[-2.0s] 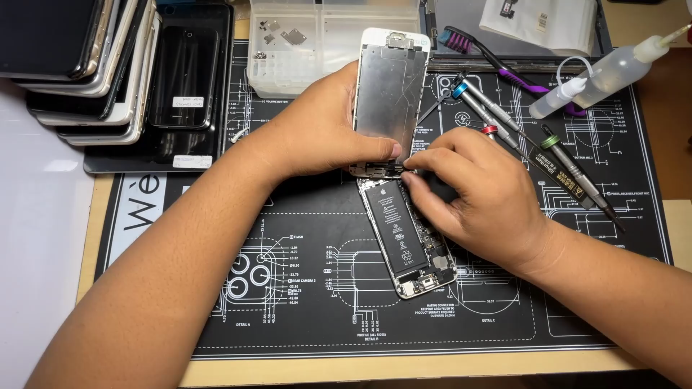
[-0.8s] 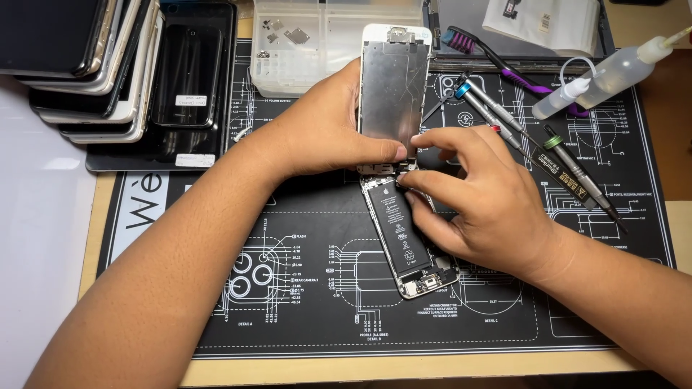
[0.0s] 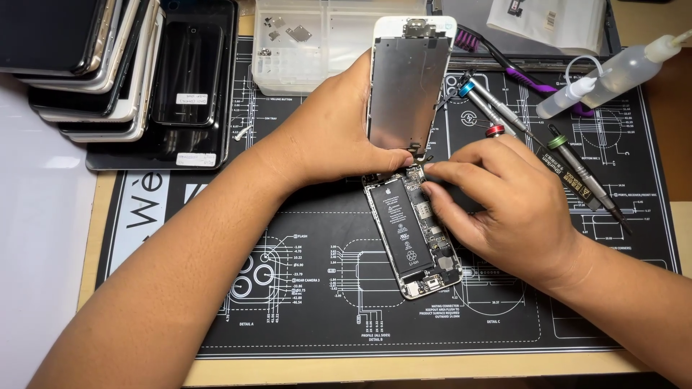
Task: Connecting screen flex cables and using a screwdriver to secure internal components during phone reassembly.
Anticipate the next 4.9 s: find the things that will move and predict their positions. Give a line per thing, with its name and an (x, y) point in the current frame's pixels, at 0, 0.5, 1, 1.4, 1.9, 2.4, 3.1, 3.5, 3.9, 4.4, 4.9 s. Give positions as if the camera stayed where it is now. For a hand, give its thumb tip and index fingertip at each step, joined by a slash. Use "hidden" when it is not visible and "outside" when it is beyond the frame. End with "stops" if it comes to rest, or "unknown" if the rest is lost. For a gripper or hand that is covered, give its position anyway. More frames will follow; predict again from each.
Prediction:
left hand: (407, 162)/(407, 74) (407, 161)/(414, 65) (402, 161)/(412, 77) (397, 157)/(396, 128) (396, 157)/(386, 131) (395, 156)/(387, 134) (392, 158)/(382, 132) (393, 157)/(391, 127) (393, 158)/(383, 128) (392, 158)/(398, 132) (390, 158)/(394, 145)
right hand: (426, 181)/(429, 169) (424, 179)/(417, 158) (421, 186)/(417, 177) (424, 187)/(414, 176) (421, 192)/(414, 173) (423, 195)/(415, 174) (421, 198)/(414, 172) stops

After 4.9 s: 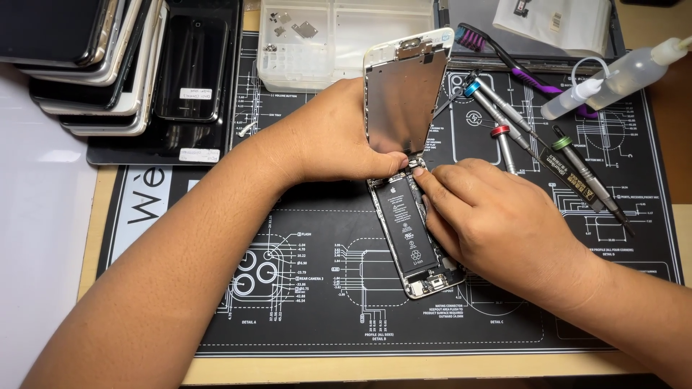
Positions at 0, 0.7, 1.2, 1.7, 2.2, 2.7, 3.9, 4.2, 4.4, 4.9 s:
left hand: (396, 158)/(400, 145) (395, 160)/(386, 141) (394, 160)/(390, 137) (395, 159)/(393, 138) (396, 158)/(402, 141) (398, 158)/(406, 139) (397, 157)/(402, 148) (399, 158)/(407, 142) (396, 157)/(387, 145) (402, 157)/(378, 144)

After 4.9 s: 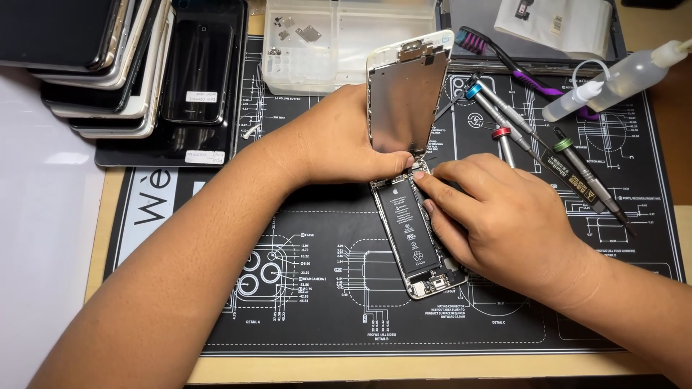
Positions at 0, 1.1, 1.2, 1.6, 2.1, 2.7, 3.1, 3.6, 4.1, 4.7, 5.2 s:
white phone screen assembly: (405, 95) (404, 95) (402, 95) (403, 97) (410, 99) (412, 102) (417, 109) (421, 116) stops
left hand: (404, 158)/(380, 146) (424, 163)/(410, 147) (422, 161)/(411, 145) (409, 178)/(407, 138) (409, 174)/(407, 141) (406, 170)/(413, 147) (393, 161)/(376, 152) (394, 164)/(389, 146) (395, 166)/(378, 149) (395, 167)/(378, 150) (408, 169)/(401, 158)
right hand: (427, 198)/(421, 178) (430, 196)/(424, 162) (429, 197)/(423, 162) (429, 196)/(423, 159) (428, 201)/(424, 167) (429, 202)/(421, 182) (430, 203)/(424, 180) (432, 215)/(423, 180) (426, 209)/(426, 182) (425, 208)/(421, 178) (450, 203)/(441, 169)

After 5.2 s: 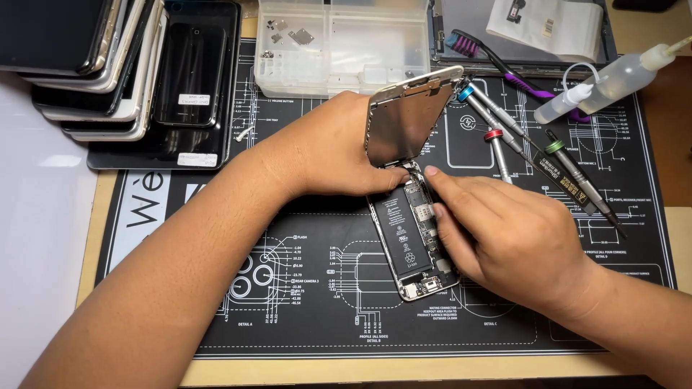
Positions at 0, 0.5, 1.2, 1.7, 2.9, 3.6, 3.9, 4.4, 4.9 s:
left hand: (399, 171)/(392, 160) (398, 170)/(371, 156) (398, 170)/(388, 149) (397, 169)/(386, 153) (397, 169)/(407, 144) (397, 167)/(375, 153) (396, 168)/(385, 150) (397, 163)/(387, 148) (393, 166)/(409, 140)
right hand: (440, 205)/(430, 171) (426, 207)/(423, 188) (424, 203)/(423, 187) (420, 203)/(424, 178) (421, 207)/(416, 180) stops

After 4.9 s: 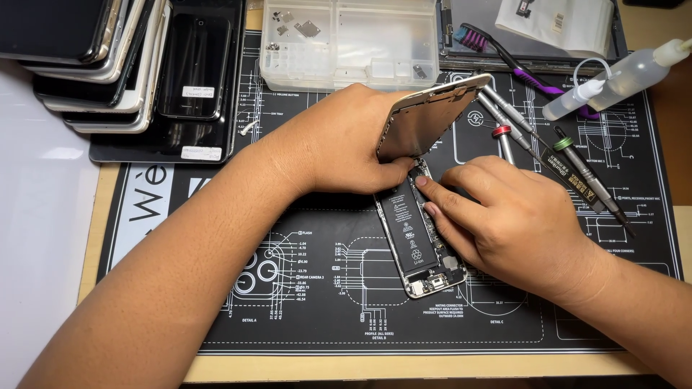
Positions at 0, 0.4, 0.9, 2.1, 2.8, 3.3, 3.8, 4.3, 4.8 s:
white phone screen assembly: (425, 117) (426, 118) (426, 119) (446, 191) (438, 175) (436, 164) (435, 158) (441, 179) (440, 176)
left hand: (401, 161)/(418, 135) (401, 163)/(421, 132) (404, 163)/(417, 138) (380, 184)/(400, 156) (390, 184)/(397, 160) (399, 183)/(399, 157) (400, 179)/(398, 157) (382, 183)/(395, 160) (389, 182)/(395, 160)
right hand: (431, 200)/(423, 181) (432, 201)/(423, 183) (434, 201)/(420, 178) (490, 100)/(486, 101) (425, 64)/(429, 79) (452, 69)/(451, 90) (443, 77)/(437, 83) (432, 85)/(435, 83) (431, 76)/(433, 81)

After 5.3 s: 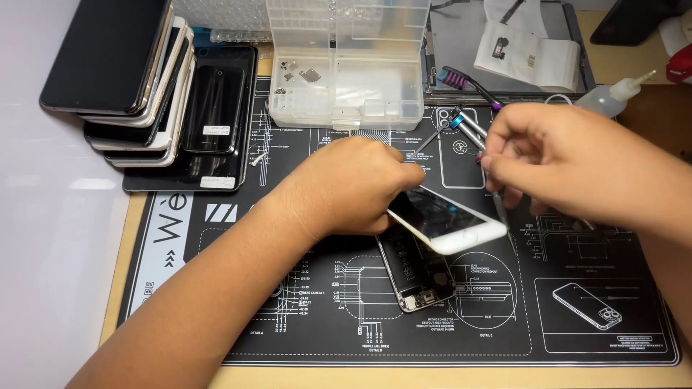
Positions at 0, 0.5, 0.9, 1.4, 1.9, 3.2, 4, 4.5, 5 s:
white phone screen assembly: (441, 218) (426, 215) (430, 223) (432, 248) (437, 244) (439, 239) (442, 238) (433, 228) (425, 228)
small metal bracket: (480, 158) (476, 225) (545, 200) (478, 269) hidden hidden hidden hidden hidden
left hand: (379, 204)/(389, 191) (372, 210)/(380, 198) (351, 204)/(364, 224) (374, 230)/(371, 211) (374, 231)/(380, 236) (370, 228)/(385, 238) (360, 234)/(383, 243) (362, 226)/(380, 227) (425, 322)/(354, 259)
right hand: (488, 165)/(494, 177) (478, 235)/(485, 228) (534, 212)/(560, 214) (489, 271)/(490, 282) (472, 262)/(466, 265) (453, 265)/(452, 271) (502, 209)/(501, 213) (493, 241)/(479, 233) (496, 249)/(482, 237)

